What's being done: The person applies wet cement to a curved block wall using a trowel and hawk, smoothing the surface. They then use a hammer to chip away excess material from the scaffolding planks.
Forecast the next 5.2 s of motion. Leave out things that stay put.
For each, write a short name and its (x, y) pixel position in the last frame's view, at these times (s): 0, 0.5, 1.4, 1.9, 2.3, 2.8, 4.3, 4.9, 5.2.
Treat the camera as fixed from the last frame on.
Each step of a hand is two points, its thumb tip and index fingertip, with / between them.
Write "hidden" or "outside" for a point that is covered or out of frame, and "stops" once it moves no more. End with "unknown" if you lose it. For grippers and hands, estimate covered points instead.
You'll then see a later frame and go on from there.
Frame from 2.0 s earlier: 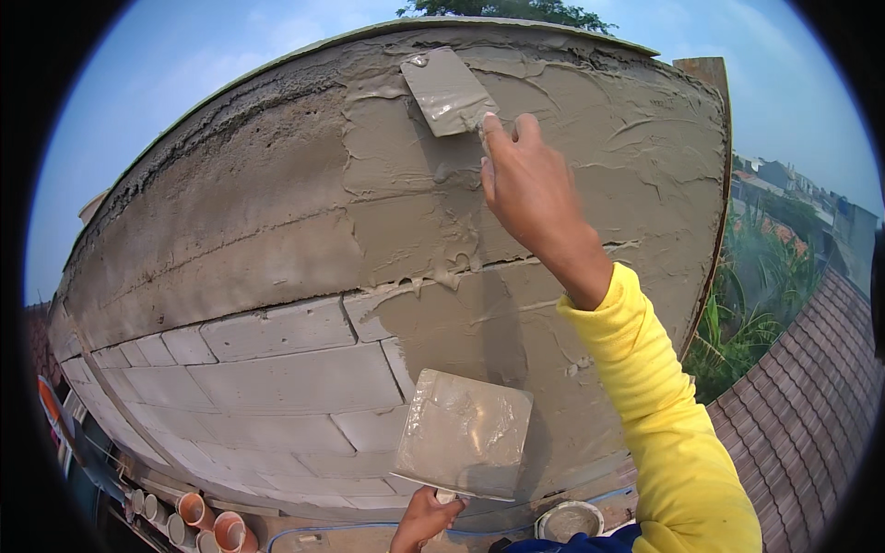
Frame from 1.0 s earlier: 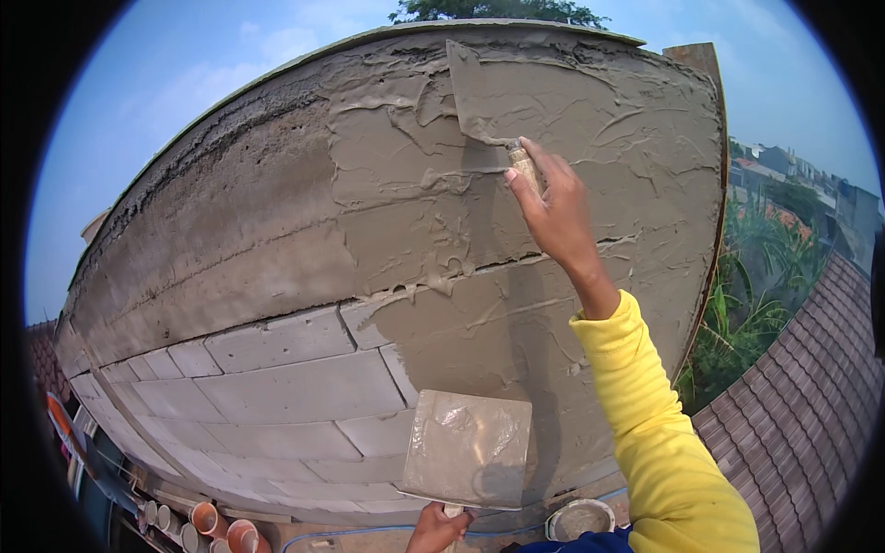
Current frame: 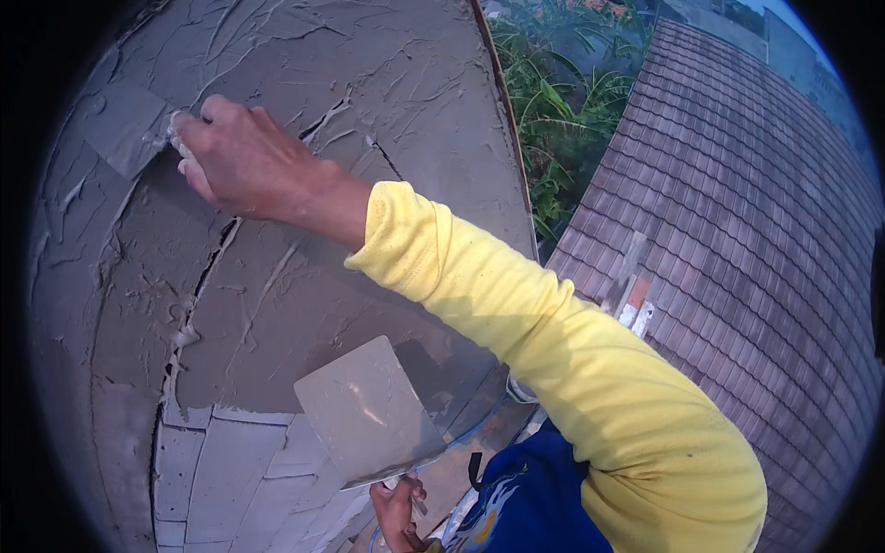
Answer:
metal trowel with wooden handle: (131, 130) (210, 209) (386, 302) (386, 290) (380, 299) (366, 313) (461, 358) (507, 313) (519, 312)
square plastering hawk: (369, 411) (392, 419) (404, 429) (404, 434) (405, 433) (398, 436) (443, 433) (471, 391) (477, 379)
left hand: (413, 472)/(409, 465) (432, 471)/(423, 463) (459, 465)/(451, 456) (459, 469)/(449, 459) (455, 471)/(445, 461) (450, 469)/(439, 456) (462, 470)/(455, 467) (484, 434)/(478, 430) (487, 427)/(484, 423)
right hand: (199, 158)/(206, 123) (292, 271)/(286, 230) (455, 323)/(441, 312) (453, 314)/(446, 299) (445, 331)/(429, 319) (431, 339)/(416, 325) (509, 384)/(504, 364) (544, 356)/(545, 337) (568, 354)/(564, 337)

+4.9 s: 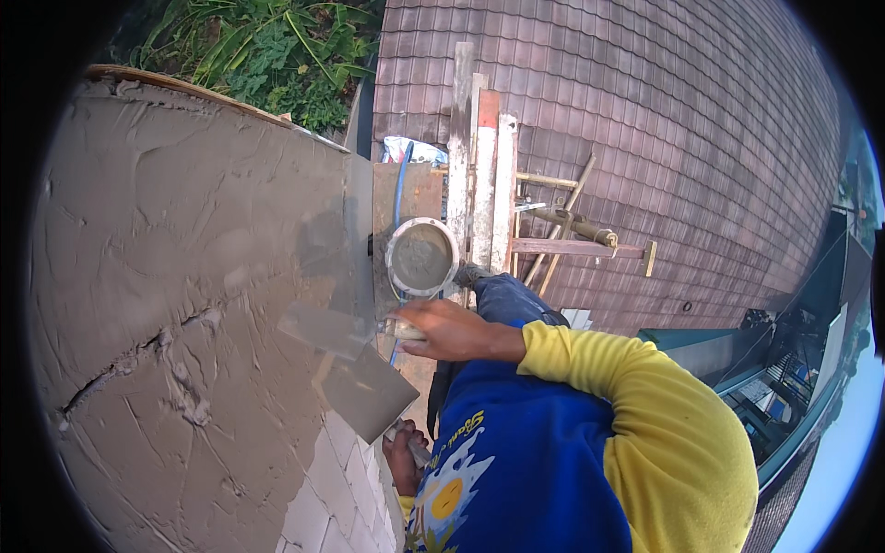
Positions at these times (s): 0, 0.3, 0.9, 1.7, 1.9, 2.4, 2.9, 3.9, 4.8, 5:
metal trowel with wooden handle: (329, 329) (338, 331) (343, 351) (407, 187) (421, 175) (426, 173) (425, 175) (426, 173) (442, 159) (440, 151)
square plastering hawk: (366, 391) (361, 378) (367, 387) (375, 311) (380, 305) (383, 300) (379, 296) (378, 290) (384, 288) (380, 281)
left hand: (409, 426)/(402, 420) (406, 419)/(402, 413) (400, 418)/(394, 407) (418, 362)/(422, 359) (423, 352)/(428, 349) (426, 346)/(432, 344) (417, 346)/(416, 341) (414, 343)/(416, 338) (424, 340)/(417, 326) (415, 333)/(414, 324)
right hand: (404, 348)/(391, 316) (428, 353)/(412, 320) (421, 373)/(415, 337) (447, 225)/(451, 216) (454, 215)/(457, 207) (462, 212)/(465, 206) (455, 212)/(463, 215) (454, 212)/(464, 215) (466, 205)/(474, 211) (462, 196)/(472, 198)

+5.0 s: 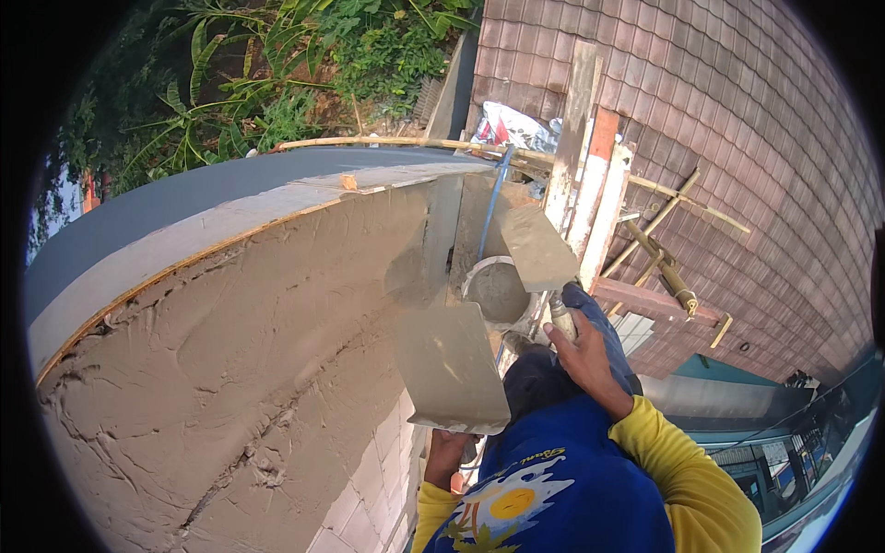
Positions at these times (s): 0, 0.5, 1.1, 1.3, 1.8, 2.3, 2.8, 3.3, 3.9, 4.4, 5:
metal trowel with wooden handle: (539, 250) (527, 264) (506, 326) (434, 345) (280, 455) outside hidden outside hidden outside outside
square plastering hawk: (449, 366) (428, 347) (391, 370) (373, 394) (367, 437) (366, 428) (368, 427) (368, 445) (378, 463) (381, 483) (375, 482)
left hand: (471, 427)/(471, 417) (464, 416)/(465, 411) (446, 434)/(424, 414) (439, 452)/(410, 428) (425, 473)/(415, 455) (438, 450)/(430, 438) (431, 440)/(427, 434) (426, 457)/(421, 449) (431, 473)/(428, 466) (428, 494)/(424, 483) (426, 492)/(419, 481)
right hand: (549, 327)/(560, 316) (576, 329)/(590, 294) (577, 353)/(578, 318) (516, 364)/(505, 333) (337, 464)/(299, 457) outside unknown

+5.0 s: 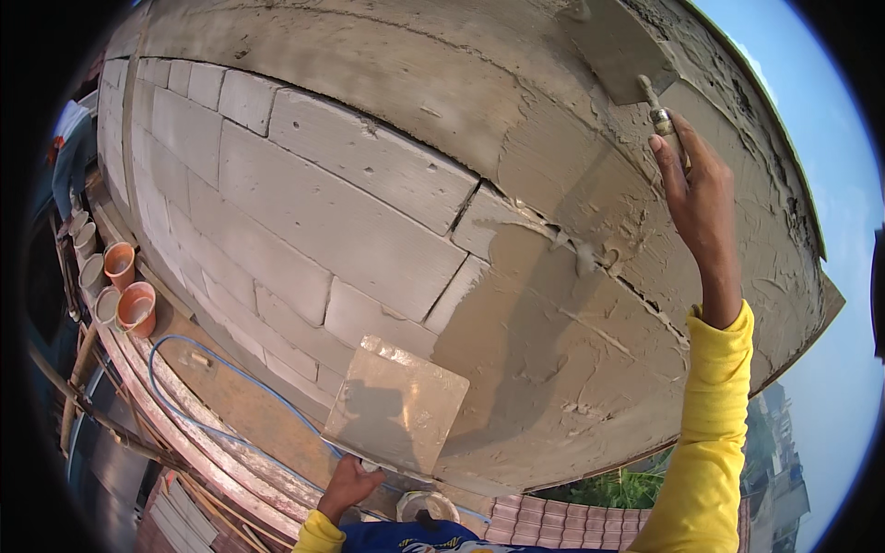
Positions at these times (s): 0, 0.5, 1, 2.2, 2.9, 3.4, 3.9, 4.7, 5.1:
metal trowel with wooden handle: (619, 53) (624, 174) (640, 73) (711, 183) (535, 183) (687, 266) (682, 84) (652, 34) (739, 182)
square plastering hawk: (396, 406) (382, 399) (405, 396) (400, 412) (415, 415) (385, 393) (364, 393) (340, 365) (318, 366)
left hand: (380, 472)/(375, 457) (370, 467)/(364, 457) (385, 461)/(380, 445) (387, 478)/(385, 473) (400, 484)/(397, 469) (361, 458)/(364, 440) (330, 453)/(329, 452) (309, 425)/(303, 415) (293, 423)/(284, 414)
right hand: (646, 147)/(657, 120) (663, 272)/(672, 236) (701, 147)/(709, 133) (718, 281)/(739, 252) (594, 266)/(597, 225) (695, 346)/(707, 313) (693, 197)/(713, 156) (701, 133)/(716, 110) (718, 236)/(718, 231)

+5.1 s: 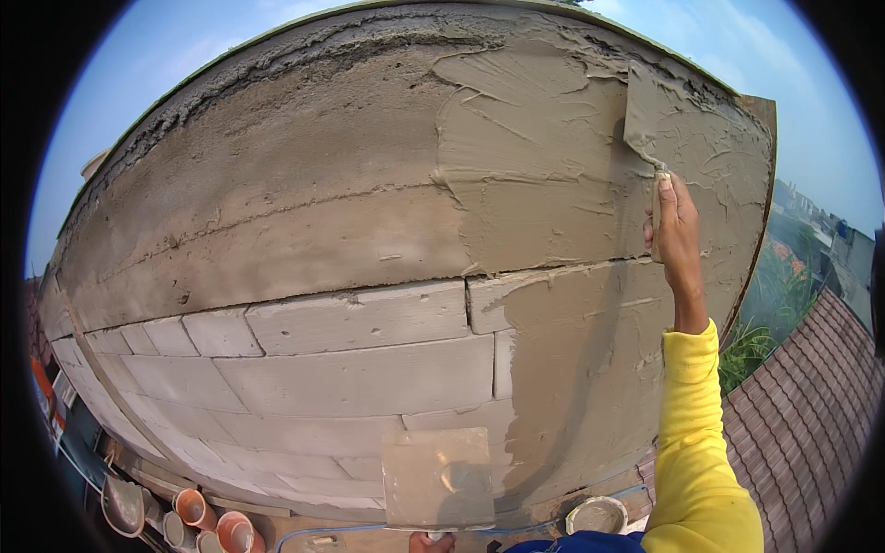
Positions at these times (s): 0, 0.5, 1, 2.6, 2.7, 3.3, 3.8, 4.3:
metal trowel with wooden handle: (650, 116) (493, 69) (490, 420) (593, 545) (601, 530) (587, 541) (600, 524) (579, 505)
square plastering hawk: (437, 478) (431, 471) (445, 478) (577, 515) (575, 524) (578, 530) (523, 549) outside
left hand: (452, 533)/(438, 531) (444, 522)/(450, 531) (452, 539)/(449, 538) (570, 545)/(566, 545) (565, 547)/(560, 547) (567, 547)/(556, 546) outside outside
right hand: (664, 176)/(660, 165) (474, 145)/(489, 138) (520, 471)/(532, 451) outside (615, 552)/(617, 548) outside (587, 547)/(594, 546) (569, 532)/(570, 529)

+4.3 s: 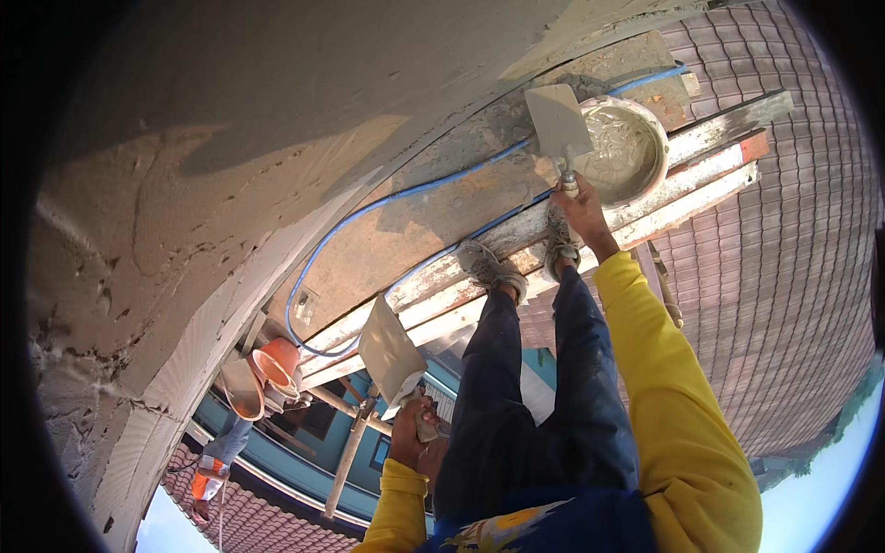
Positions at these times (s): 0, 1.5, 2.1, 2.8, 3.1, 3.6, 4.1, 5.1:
metal trowel with wooden handle: (559, 123) (350, 282) (401, 238) (626, 108) (580, 104) (522, 124) (484, 151) (323, 270)
square plastering hawk: (390, 350) (418, 458) (372, 398) (394, 333) (390, 329) (377, 346) (371, 357) (386, 379)
white-rimmed cement bucket with yellow handle: (613, 151) (340, 291) (345, 285) stops
left hand: (424, 400)/(423, 392) (439, 459)/(440, 454) (401, 398)/(402, 392) (434, 357)/(443, 355) (429, 353)/(437, 346) (415, 369)/(420, 359) (411, 378)/(408, 368) (409, 376)/(414, 376)
right hand: (553, 192)/(554, 180) (341, 286)/(345, 293) (427, 274)/(444, 269) (632, 113)/(639, 129) (595, 126)/(608, 134) (544, 154)/(556, 159) (507, 182)/(521, 181) (371, 302)/(365, 288)

